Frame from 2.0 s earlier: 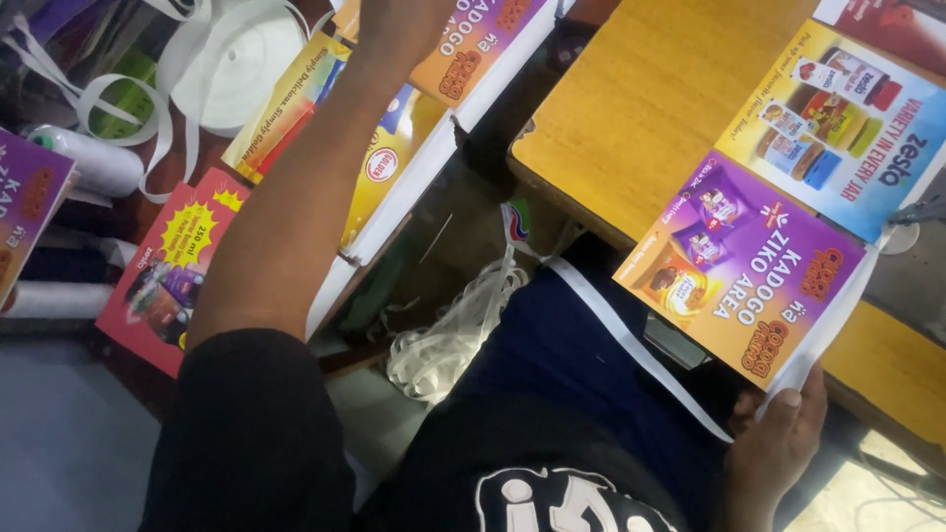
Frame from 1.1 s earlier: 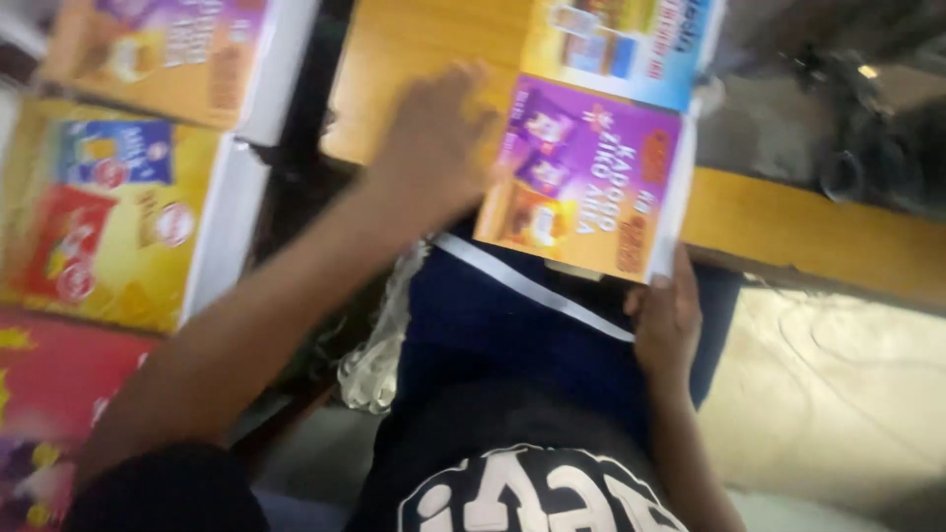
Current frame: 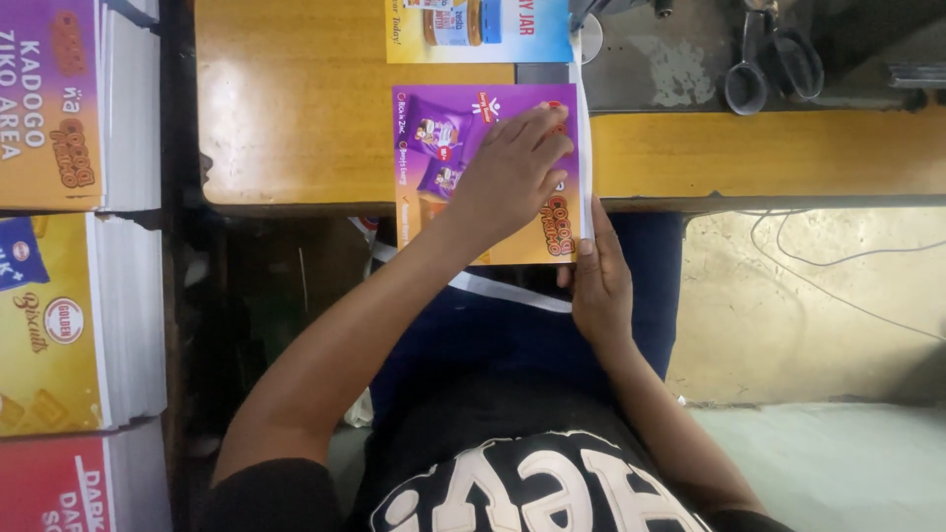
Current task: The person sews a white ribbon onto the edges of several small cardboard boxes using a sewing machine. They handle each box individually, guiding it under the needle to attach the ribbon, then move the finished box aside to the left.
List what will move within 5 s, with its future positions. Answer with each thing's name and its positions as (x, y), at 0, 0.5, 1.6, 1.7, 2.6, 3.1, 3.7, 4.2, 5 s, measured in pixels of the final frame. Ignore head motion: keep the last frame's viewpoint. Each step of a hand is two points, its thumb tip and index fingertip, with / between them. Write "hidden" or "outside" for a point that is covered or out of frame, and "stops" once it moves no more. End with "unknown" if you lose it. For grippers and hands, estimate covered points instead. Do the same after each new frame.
purple and orange Kadogo card: (485, 174) (487, 171) (491, 144) (489, 139) (485, 104) (482, 113) (484, 90) (488, 48) outside
long white ribbon: (585, 229) (582, 220) (580, 189) (580, 184) (582, 208) (577, 198) (577, 184) (578, 155) (575, 100)
left hand: (565, 178)/(567, 153) (560, 157)/(588, 126) (582, 168)/(576, 121) (583, 164)/(575, 117) (584, 127)/(579, 92) (582, 161)/(577, 117) (578, 179)/(572, 143) (546, 154)/(574, 139) (538, 75)/(572, 63)
right hand: (590, 241)/(593, 198) (580, 246)/(588, 205) (586, 233)/(586, 191) (586, 229)/(587, 187) (578, 222)/(589, 183) (579, 257)/(581, 203) (588, 240)/(581, 190) (590, 191)/(581, 143) (585, 119)/(575, 85)

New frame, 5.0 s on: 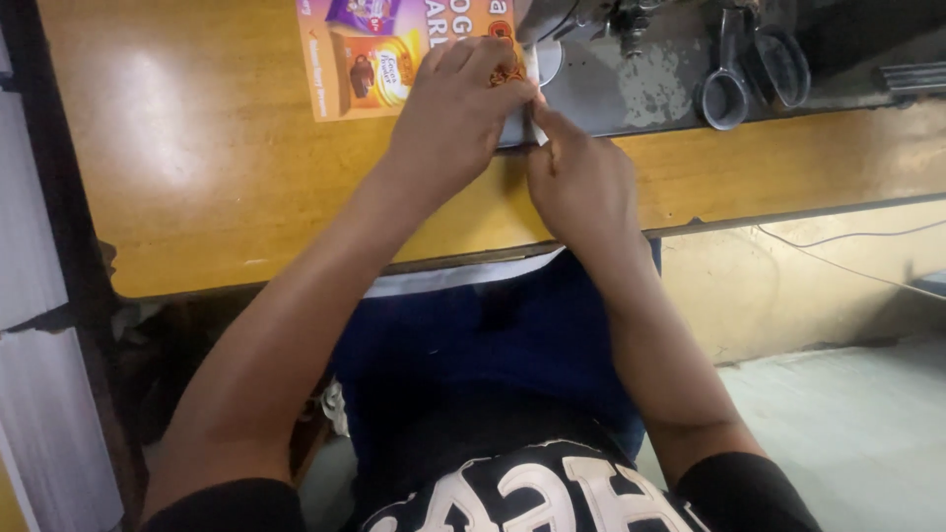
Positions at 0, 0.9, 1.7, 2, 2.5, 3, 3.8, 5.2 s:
purple and orange Kadogo card: (409, 37) (413, 81) (414, 98) (399, 65) stops
yellow biscuit card: hidden outside outside outside hidden hidden outside (411, 232)
long white ribbon: (538, 133) (555, 243) (549, 217) (554, 240) (552, 234) (549, 224) (549, 239) (555, 260)
left hand: (493, 109)/(531, 93) (519, 129)/(547, 119) (553, 168)/(544, 142) (561, 223)/(550, 184) (561, 217)/(551, 174) (556, 200)/(548, 155) (47, 425)/outside (526, 238)/(514, 208)
right hand: (551, 155)/(537, 109) (562, 260)/(561, 206) (555, 284)/(550, 233) (556, 301)/(558, 252) (557, 297)/(557, 245) (553, 284)/(554, 233) (556, 288)/(555, 243) (560, 298)/(562, 245)

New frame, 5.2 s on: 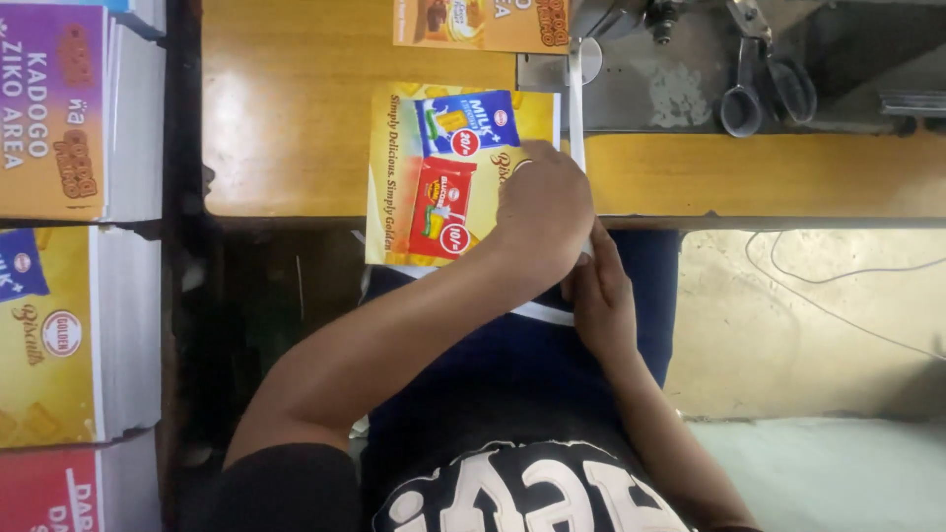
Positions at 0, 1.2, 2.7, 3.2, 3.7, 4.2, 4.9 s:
yellow biscuit card: (463, 177) (486, 168) (489, 158) (484, 116) (486, 107) (484, 107) (482, 63)
long white ribbon: (582, 222) (582, 236) (579, 212) (575, 187) (578, 208) (578, 194) (577, 154)
left hand: (558, 197)/(550, 174) (565, 193)/(565, 150) (587, 191)/(576, 142) (580, 153)/(573, 108) (588, 140)/(575, 120) (584, 177)/(581, 140) (546, 130)/(569, 129)
right hand: (584, 254)/(589, 211) (592, 254)/(591, 212) (585, 272)/(582, 222) (576, 243)/(578, 194) (582, 234)/(583, 198) (587, 248)/(578, 197) (584, 171)/(576, 132)

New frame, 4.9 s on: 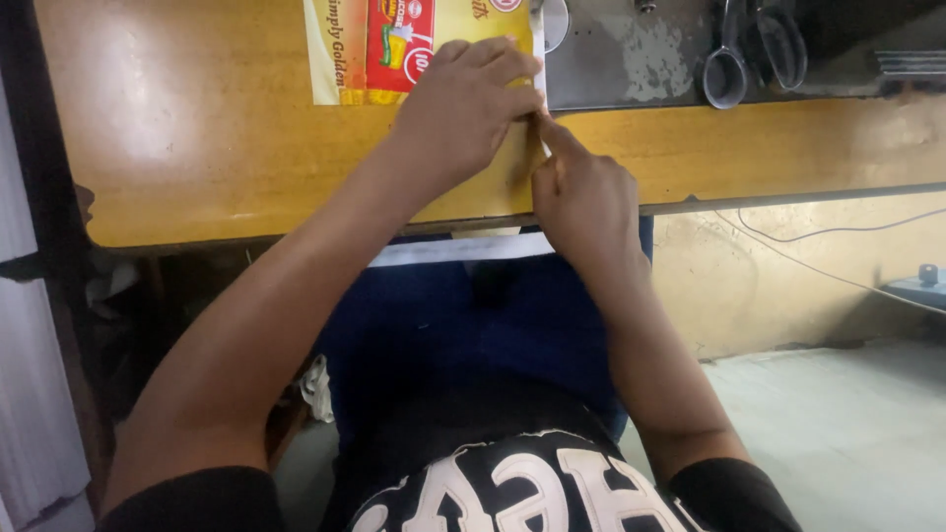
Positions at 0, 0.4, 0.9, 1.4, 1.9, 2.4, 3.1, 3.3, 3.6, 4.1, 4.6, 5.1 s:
yellow biscuit card: (421, 37) (413, 15) (410, 7) (415, 14) (412, 19) outside stops
long white ribbon: (544, 140) (540, 98) (541, 82) (551, 216) (546, 187) (550, 200) (558, 196) (557, 198) (557, 198) (554, 195) (553, 178) (558, 218)
left hand: (507, 112)/(533, 109) (506, 68)/(527, 63) (517, 60)/(535, 54) (528, 98)/(547, 85) (558, 122)/(541, 95) (564, 185)/(548, 149) (563, 147)/(559, 97) (559, 161)/(553, 115) (562, 190)/(551, 151) (568, 191)/(550, 149) (570, 170)/(547, 125) (237, 380)/(168, 343)
right hand: (553, 164)/(542, 115) (549, 119)/(535, 71) (550, 99)/(530, 55) (561, 248)/(562, 196) (555, 260)/(547, 204) (560, 256)/(555, 224) (560, 279)/(567, 220) (558, 279)/(564, 219) (556, 280)/(555, 228) (556, 264)/(548, 212) (552, 252)/(548, 190) (566, 245)/(549, 202)

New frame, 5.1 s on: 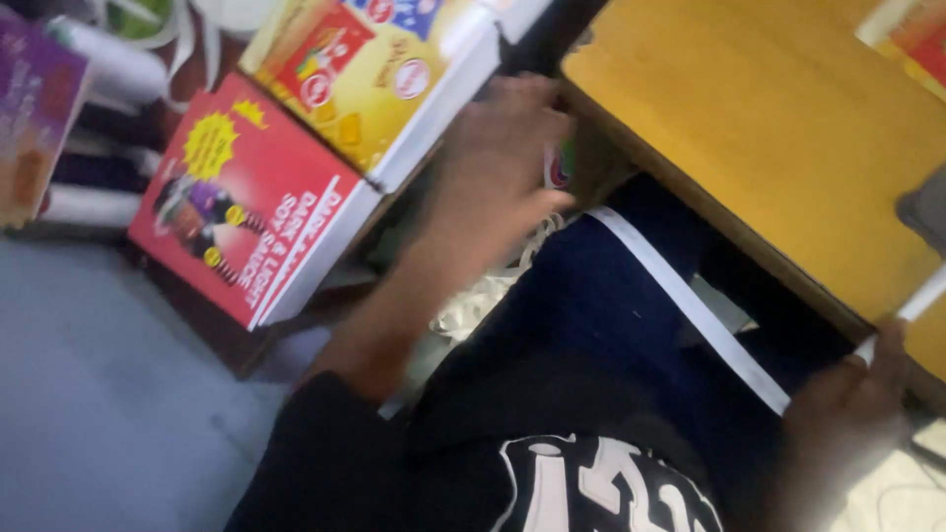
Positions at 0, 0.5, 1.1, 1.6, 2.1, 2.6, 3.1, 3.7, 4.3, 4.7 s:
red soy sauce card: (241, 199) (258, 191) (243, 186) (491, 188) (813, 189) (786, 205) (811, 205) (815, 206) (813, 198) (855, 168)
long white ribbon: (879, 340) (870, 345) (879, 321) (896, 323) (903, 318) (899, 359) (880, 357) (896, 331) (888, 327) (906, 311)
left hand: (573, 217)/(578, 156) (346, 236)/(301, 181) (297, 183)/(269, 203) outside outside (802, 321)/(865, 291) (867, 337)/(879, 276) (911, 292)/outside (911, 321)/outside (936, 290)/outside
right hand: (863, 365)/(883, 322) (850, 364)/(894, 321) (839, 358)/(892, 317) (838, 364)/(896, 328) (842, 364)/(895, 326) (883, 372)/(938, 334) (858, 367)/(920, 334) (842, 367)/(903, 336) (824, 379)/(876, 341) (850, 356)/(916, 324)

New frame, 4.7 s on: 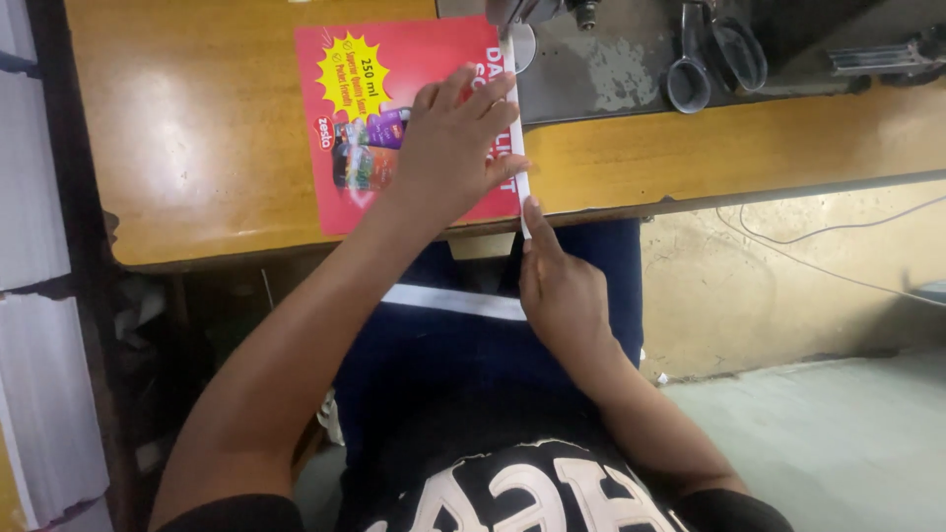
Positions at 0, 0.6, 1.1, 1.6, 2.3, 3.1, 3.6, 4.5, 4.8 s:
red soy sauce card: (411, 126) (396, 67) (394, 10) outside (390, 37) (395, 55) (395, 52) (395, 52) outside
long white ribbon: (525, 195) (519, 165) (512, 113) (511, 101) (522, 197) (523, 206) (525, 217) (518, 167) (514, 147)
left hand: (527, 164)/(511, 114) (502, 162)/(513, 155) (471, 109)/(507, 87) (475, 87)/(498, 67) (528, 140)/(509, 115) (527, 142)/(516, 110) (530, 204)/(524, 167) (512, 189)/(522, 178) (504, 164)/(517, 155)
right hand: (531, 254)/(532, 204) (529, 199)/(523, 157) (520, 134)/(517, 96) (517, 111)/(507, 70) (537, 277)/(530, 217) (530, 274)/(531, 222) (534, 277)/(526, 227) (525, 238)/(517, 189) (521, 207)/(511, 165)

